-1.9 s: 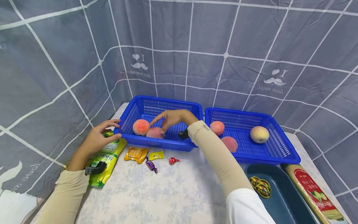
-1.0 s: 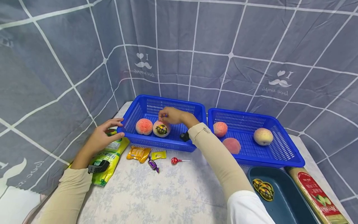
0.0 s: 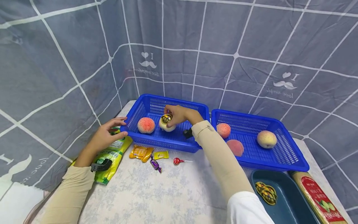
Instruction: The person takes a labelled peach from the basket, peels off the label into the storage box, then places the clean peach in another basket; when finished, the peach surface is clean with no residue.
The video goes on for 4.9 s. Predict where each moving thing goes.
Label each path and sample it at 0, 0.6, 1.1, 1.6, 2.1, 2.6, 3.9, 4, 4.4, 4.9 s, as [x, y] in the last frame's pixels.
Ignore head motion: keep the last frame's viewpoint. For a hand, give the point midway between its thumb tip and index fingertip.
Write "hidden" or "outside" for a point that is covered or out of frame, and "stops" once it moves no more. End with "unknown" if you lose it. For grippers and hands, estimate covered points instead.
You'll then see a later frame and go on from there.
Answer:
pink and cream peach: [167, 123] [210, 159] [219, 188] [222, 186] [222, 187] [220, 185] [218, 181] stops
black and yellow sticker label: [166, 118] [203, 155] [213, 181] [218, 177] [219, 179] [218, 179] [260, 169] [266, 176] [270, 193] [269, 193]
left hand: [124, 129] [126, 129] [126, 128] [171, 158] [214, 179] [215, 183] [213, 180] stops
right hand: [164, 121] [200, 160] [213, 184] [216, 182] [220, 177] [221, 178] [266, 170] [272, 177] [275, 192] [280, 162]

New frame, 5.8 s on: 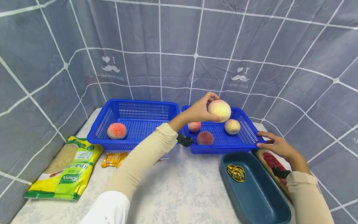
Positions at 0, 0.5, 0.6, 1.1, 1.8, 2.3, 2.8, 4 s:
pink and cream peach: [219, 111] [213, 120] [212, 122] [219, 127] stops
left hand: [218, 110] [212, 119] [211, 118] [207, 109] [93, 131] [93, 139] stops
right hand: [257, 139] [258, 140] [258, 140] [257, 139] [238, 126] [162, 112] [115, 124] [112, 129]

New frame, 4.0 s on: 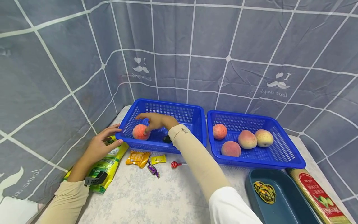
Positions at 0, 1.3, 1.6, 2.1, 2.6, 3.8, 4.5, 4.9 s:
red-blushed cream peach: [141, 133] [175, 128] [206, 167] [217, 181] [215, 189] [215, 194] stops
black and yellow sticker label: hidden hidden hidden hidden [216, 178] [215, 187] [216, 192] [218, 191]
left hand: [120, 136] [120, 136] [121, 135] [133, 137] [202, 187] [212, 193] [212, 196] [213, 195]
right hand: [138, 129] [172, 128] [203, 168] [212, 182] [212, 183] [217, 186] [211, 188] [215, 186]

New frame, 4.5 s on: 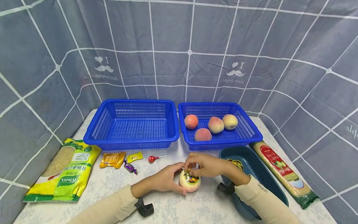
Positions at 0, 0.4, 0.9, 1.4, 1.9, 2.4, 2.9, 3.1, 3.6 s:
red-blushed cream peach: [190, 180] [190, 180] [189, 178] [189, 179] [189, 178] [197, 125] [201, 111] [202, 114] [203, 117]
black and yellow sticker label: [191, 177] [193, 176] [235, 164] [240, 175] stops
left hand: [188, 181] [188, 180] [188, 180] [188, 180] [188, 180] [195, 126] [199, 110] [200, 114] [201, 118]
right hand: [186, 174] [189, 171] [234, 160] [238, 169] [241, 143] [252, 134] stops

